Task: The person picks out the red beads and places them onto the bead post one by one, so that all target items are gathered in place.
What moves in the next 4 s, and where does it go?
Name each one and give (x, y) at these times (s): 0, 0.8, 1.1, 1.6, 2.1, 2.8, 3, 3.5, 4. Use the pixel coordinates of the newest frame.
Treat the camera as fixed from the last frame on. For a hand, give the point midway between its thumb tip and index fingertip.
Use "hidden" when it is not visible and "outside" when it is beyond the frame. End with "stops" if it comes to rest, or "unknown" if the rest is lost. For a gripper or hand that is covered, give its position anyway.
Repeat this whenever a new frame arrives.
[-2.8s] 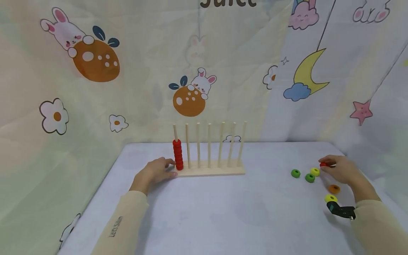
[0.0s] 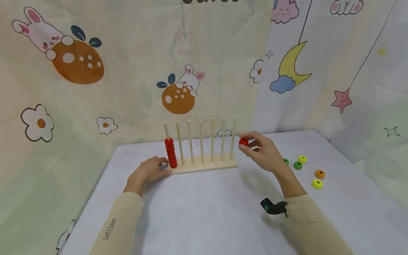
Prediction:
red wooden bead: (244, 142) (223, 141) (215, 138) (202, 137) (188, 133) (175, 128) (172, 126) (168, 122) (169, 136)
right hand: (242, 143) (220, 142) (212, 141) (199, 140) (183, 134) (173, 129) (171, 126) (165, 123) unknown

